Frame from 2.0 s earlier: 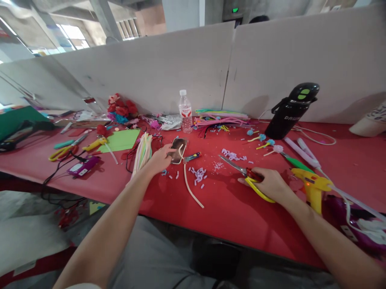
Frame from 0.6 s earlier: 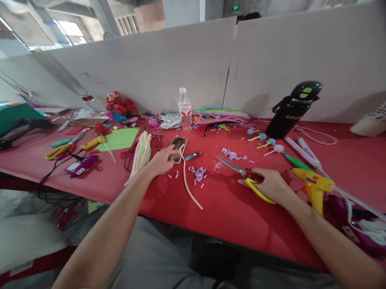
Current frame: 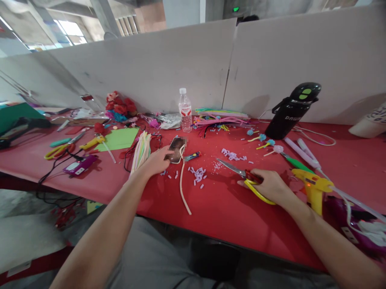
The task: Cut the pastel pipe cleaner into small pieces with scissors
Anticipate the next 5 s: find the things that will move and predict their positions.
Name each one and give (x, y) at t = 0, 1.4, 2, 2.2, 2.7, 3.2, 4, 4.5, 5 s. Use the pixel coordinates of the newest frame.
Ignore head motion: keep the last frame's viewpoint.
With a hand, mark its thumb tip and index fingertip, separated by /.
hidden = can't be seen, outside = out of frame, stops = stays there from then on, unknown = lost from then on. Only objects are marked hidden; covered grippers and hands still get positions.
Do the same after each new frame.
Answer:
yellow-handled scissors: (247, 177) (261, 167) (268, 165) (266, 166) (264, 166) (263, 166) (263, 167) (267, 163) (268, 161)
left hand: (167, 161)/(172, 146) (201, 167)/(205, 157) (170, 157)/(168, 151) (169, 157)/(166, 150) (169, 158)/(165, 150) (169, 159)/(165, 150) (170, 159)/(167, 150) (228, 159)/(229, 156) (236, 157)/(234, 153)
right hand: (241, 183)/(256, 184) (251, 170)/(267, 175) (258, 166)/(268, 169) (255, 166)/(268, 171) (253, 168)/(263, 170) (253, 168)/(264, 171) (253, 168)/(263, 172) (259, 161)/(268, 165) (259, 161)/(270, 165)

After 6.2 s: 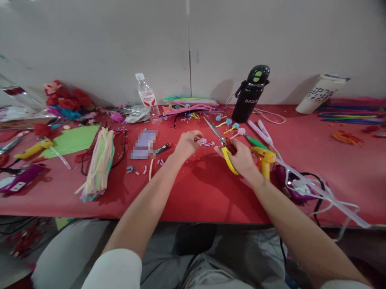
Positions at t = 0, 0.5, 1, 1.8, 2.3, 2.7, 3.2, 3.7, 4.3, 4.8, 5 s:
yellow-handled scissors: (225, 149) (225, 151) (218, 155) (228, 159) (224, 162) stops
short lilac pipe cleaner piece: (200, 140) (197, 139) (179, 138) (183, 141) (191, 144) stops
left hand: (202, 140)/(204, 139) (199, 137)/(197, 141) (179, 135)/(178, 144) (182, 138)/(182, 147) (189, 143)/(189, 150) stops
right hand: (216, 149)/(228, 150) (217, 152)/(228, 153) (211, 159)/(227, 162) (220, 163)/(232, 162) (218, 168)/(230, 167) stops

